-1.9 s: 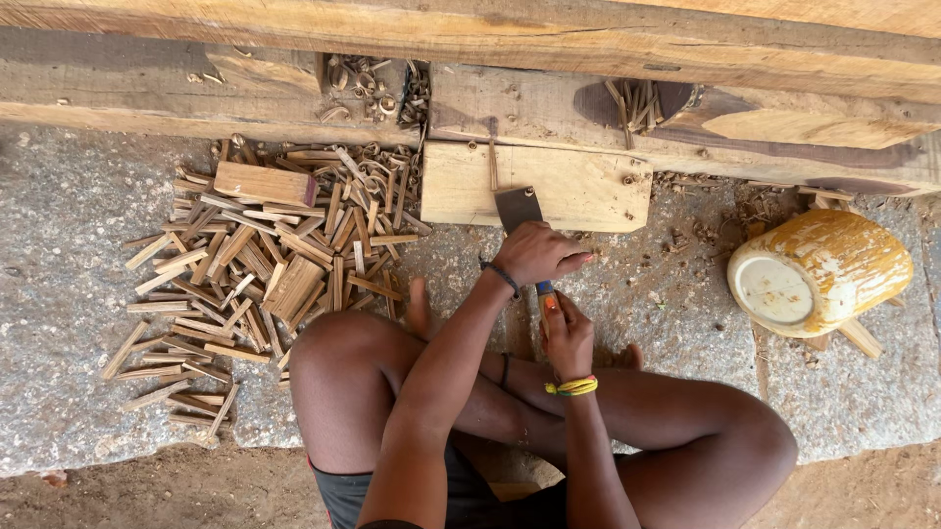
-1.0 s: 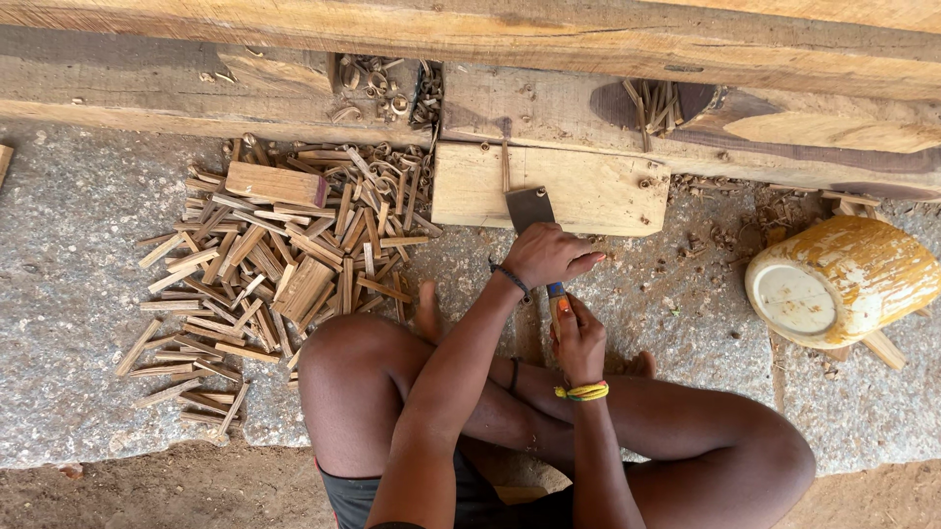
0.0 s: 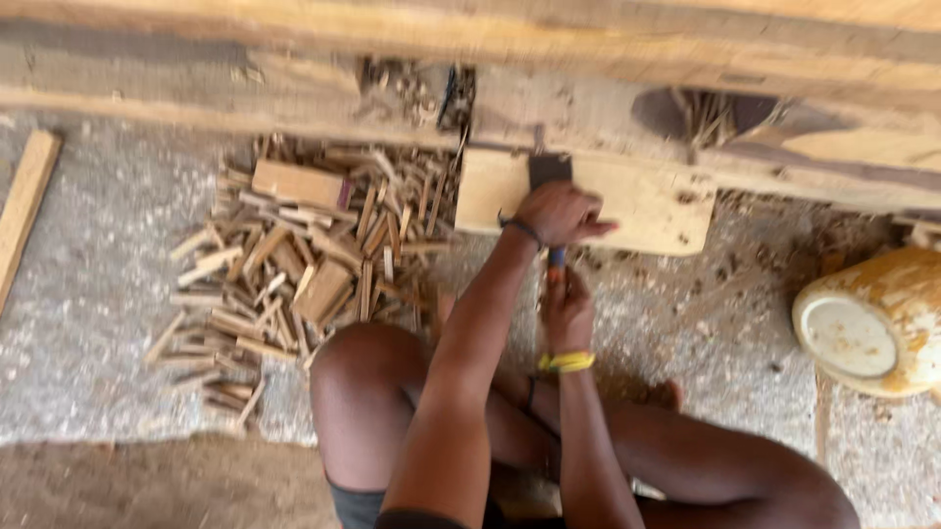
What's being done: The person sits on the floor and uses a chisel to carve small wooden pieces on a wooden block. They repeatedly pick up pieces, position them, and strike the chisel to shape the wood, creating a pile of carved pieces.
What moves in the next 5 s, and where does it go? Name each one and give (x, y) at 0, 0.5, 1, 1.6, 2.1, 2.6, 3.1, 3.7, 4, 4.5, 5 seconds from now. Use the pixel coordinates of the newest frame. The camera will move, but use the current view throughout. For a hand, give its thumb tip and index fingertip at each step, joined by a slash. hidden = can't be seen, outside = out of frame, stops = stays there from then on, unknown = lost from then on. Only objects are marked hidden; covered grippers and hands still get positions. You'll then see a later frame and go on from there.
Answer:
wide-bladed chisel with blue collar: (554, 235) (573, 250) (563, 269) (558, 242) (545, 217) (602, 264) (597, 275) (609, 282) (603, 285) (569, 274) (568, 268)
left hand: (616, 230)/(584, 220) (637, 243)/(609, 236) (617, 250)/(591, 249) (614, 230)/(585, 229) (600, 193)/(577, 190) (535, 176)/(518, 143) (539, 195)/(524, 162) (537, 190)/(524, 170) (538, 188)/(520, 162) (627, 267)/(611, 245) (619, 248)/(595, 241)
right hand: (558, 273)/(550, 273) (579, 294)/(568, 282) (575, 312)/(571, 302) (560, 284)/(553, 287) (542, 257)/(535, 260) (594, 297)/(584, 297) (589, 309)/(584, 302) (603, 318)/(608, 303) (611, 325)/(608, 308) (582, 323)/(578, 306) (583, 320)/(577, 302)

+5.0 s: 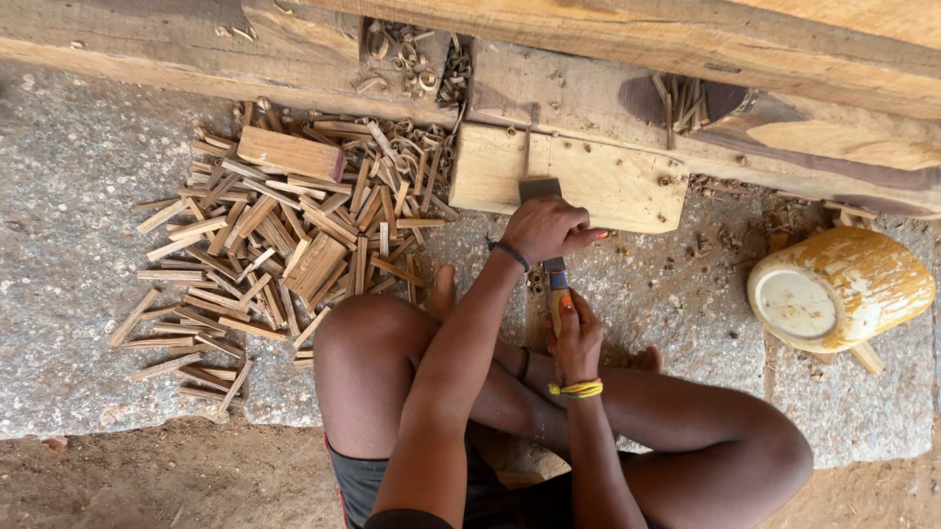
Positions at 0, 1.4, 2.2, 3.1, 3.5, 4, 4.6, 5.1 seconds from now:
wide-bladed chisel with blue collar: (553, 256) (564, 227) (564, 260) (555, 251) (552, 246) (550, 236) (551, 213) (543, 211)
left hand: (600, 236)/(575, 232) (622, 229)/(596, 209) (615, 246)/(583, 248) (608, 239)/(571, 238) (609, 235)/(573, 234) (609, 222)/(571, 223) (613, 210)/(573, 205) (591, 204)/(565, 203)
right hand: (568, 303)/(560, 288) (552, 273)/(568, 261) (578, 306)/(571, 289) (563, 293)/(556, 287) (557, 289)/(546, 289) (554, 274)/(542, 278) (550, 252)/(540, 253) (547, 243)/(531, 250)

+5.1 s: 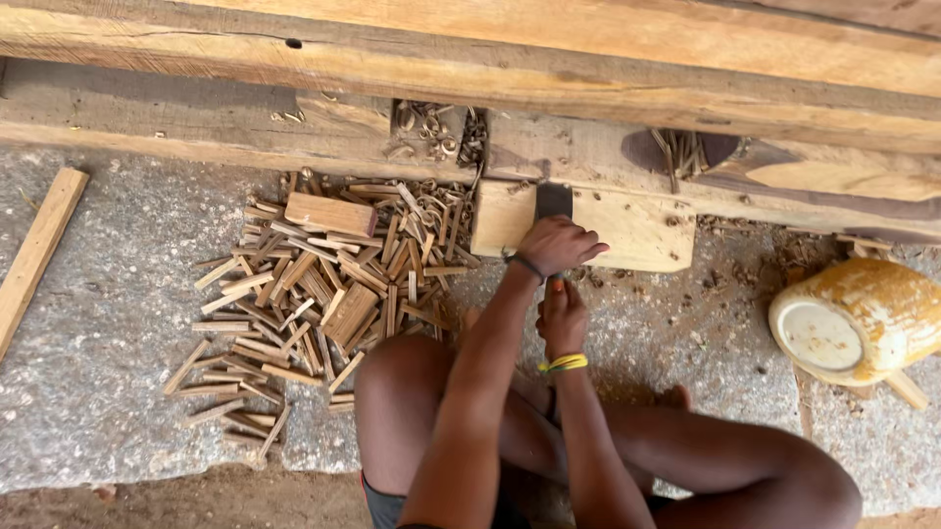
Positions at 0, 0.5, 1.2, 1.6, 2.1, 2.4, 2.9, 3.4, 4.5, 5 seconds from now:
wide-bladed chisel with blue collar: (556, 256) (619, 316) (591, 310) (592, 305) (598, 303) (595, 299) (580, 300) (570, 303) (565, 308) (588, 312)
thin wooden stick: (539, 204) (539, 204) (569, 199) (592, 193) (680, 161) hidden hidden hidden hidden hidden
left hand: (601, 249)/(577, 249) (546, 231)/(514, 202) (550, 218)/(543, 212) (568, 209)/(565, 207) (663, 164)/(654, 169) (683, 201)/(668, 199) (407, 250)/(394, 250) (214, 380)/(207, 371) (229, 309)/(236, 299) (335, 309)/(318, 303)
right hand: (561, 284)/(547, 292) (619, 346)/(608, 341) (587, 342)/(583, 337) (584, 339)/(585, 329) (589, 339)/(591, 323) (586, 338)/(591, 322) (567, 334)/(563, 329) (557, 336)/(558, 333) (549, 339)/(553, 339) (568, 345)/(572, 347)

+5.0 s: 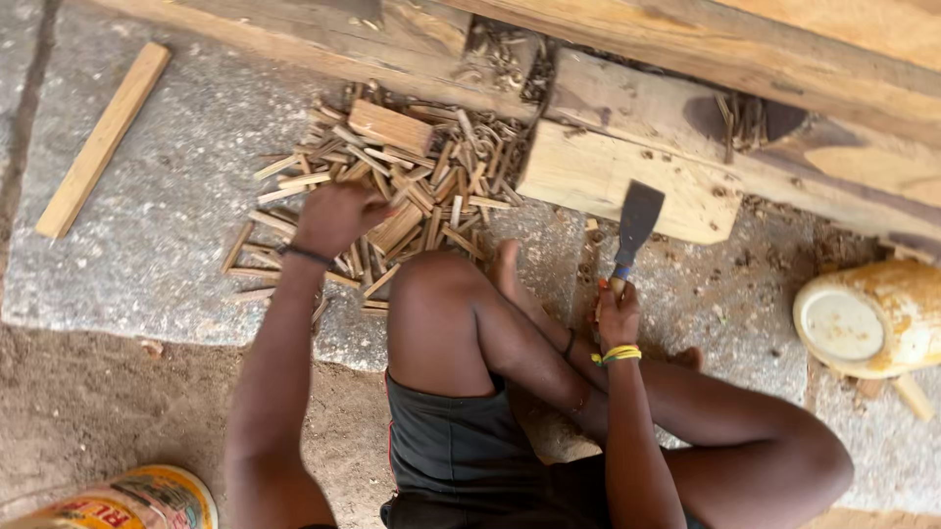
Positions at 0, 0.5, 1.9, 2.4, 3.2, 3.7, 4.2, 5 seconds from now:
wide-bladed chisel with blue collar: (625, 256) (622, 257) (601, 260) (597, 259) (594, 248) (600, 225) (605, 223) (625, 269)
left hand: (391, 215)/(375, 209) (574, 176)/(559, 172) (652, 254)/(638, 248) (651, 251)/(637, 243) (652, 251)/(620, 242) (661, 218)/(630, 207) (641, 212)/(634, 198) (582, 193)/(576, 167)
right hand: (602, 285)/(605, 289) (603, 287)/(605, 286) (608, 293)/(609, 276) (611, 292)/(605, 278) (593, 279)/(600, 265) (597, 254)/(598, 246) (615, 256)/(609, 242) (617, 297)/(608, 298)

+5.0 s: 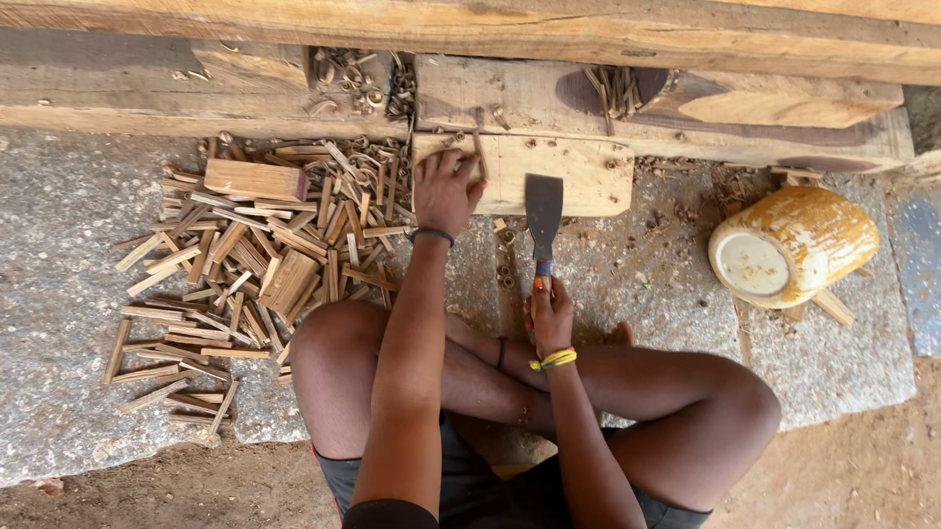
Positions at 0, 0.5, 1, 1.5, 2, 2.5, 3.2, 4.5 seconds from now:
wide-bladed chisel with blue collar: (543, 253) (545, 255) (533, 254) (515, 252) (514, 252) (511, 252) (501, 236) (516, 252)
left hand: (486, 184)/(473, 157) (489, 182)/(466, 159) (559, 228)/(554, 192) (565, 246)/(541, 240) (562, 246)/(535, 243) (557, 237)/(537, 233) (547, 221)/(519, 224) (565, 234)/(557, 231)
right hand: (540, 283)/(533, 285) (543, 286)/(545, 275) (544, 289)/(544, 272) (538, 280)/(523, 274) (537, 282)/(524, 276) (531, 282)/(521, 272) (515, 265)/(508, 256) (530, 287)/(522, 276)

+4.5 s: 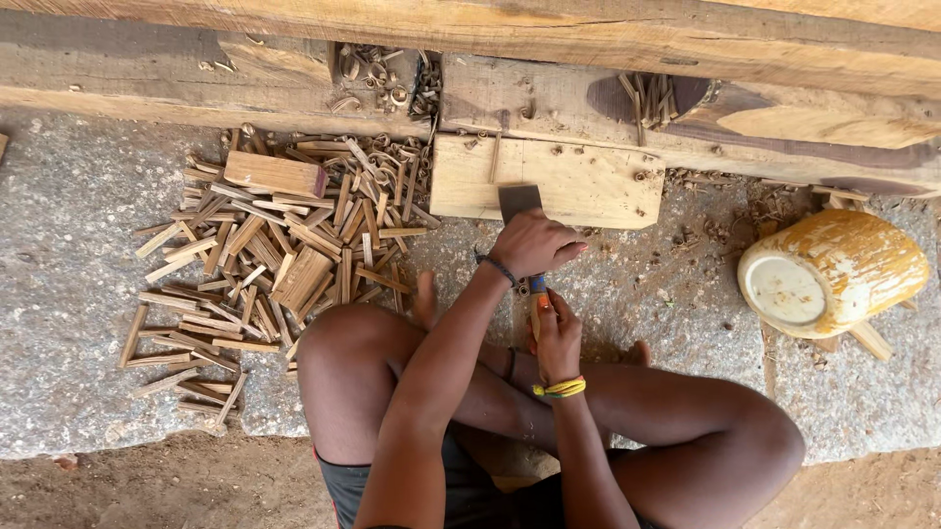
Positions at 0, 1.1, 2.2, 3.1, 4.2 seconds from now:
wide-bladed chisel with blue collar: (532, 263) (523, 250) (530, 207) (565, 231) (570, 259)
left hand: (585, 247)/(577, 243) (572, 228)/(552, 228) (587, 184)/(555, 186) (501, 192)/(492, 155) (543, 186)/(518, 141)
right hand: (544, 301)/(537, 288) (530, 285)/(523, 276) (526, 239)/(522, 232) (571, 257)/(556, 258) (579, 294)/(569, 291)

